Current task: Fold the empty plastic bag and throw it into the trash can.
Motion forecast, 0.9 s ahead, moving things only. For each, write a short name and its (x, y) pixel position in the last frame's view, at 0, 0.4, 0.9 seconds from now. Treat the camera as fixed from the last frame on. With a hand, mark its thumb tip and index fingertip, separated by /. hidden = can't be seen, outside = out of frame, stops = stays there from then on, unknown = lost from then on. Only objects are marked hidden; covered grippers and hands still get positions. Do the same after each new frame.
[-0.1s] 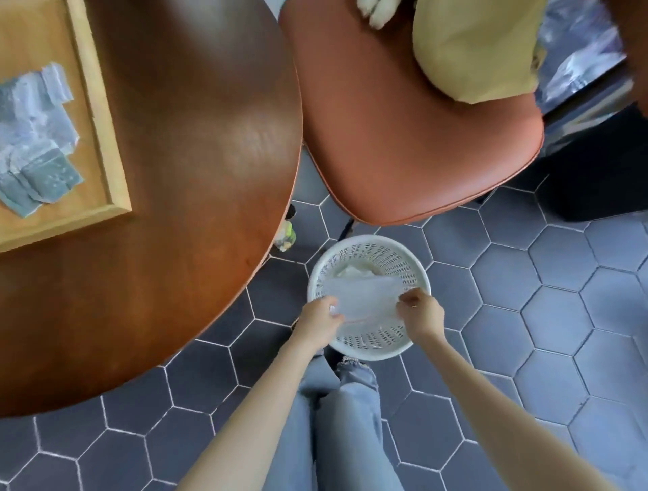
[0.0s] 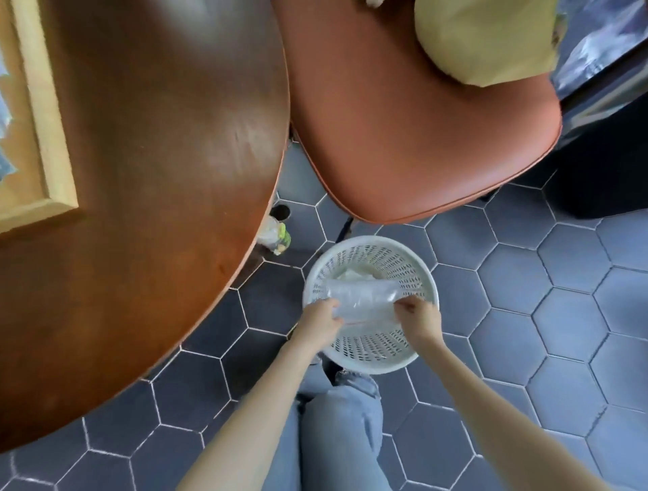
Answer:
left hand: (337, 317)/(337, 304) (347, 313)/(341, 305) (339, 296)/(338, 298)
right hand: (402, 306)/(393, 306) (378, 311)/(379, 297) (380, 296)/(376, 298)

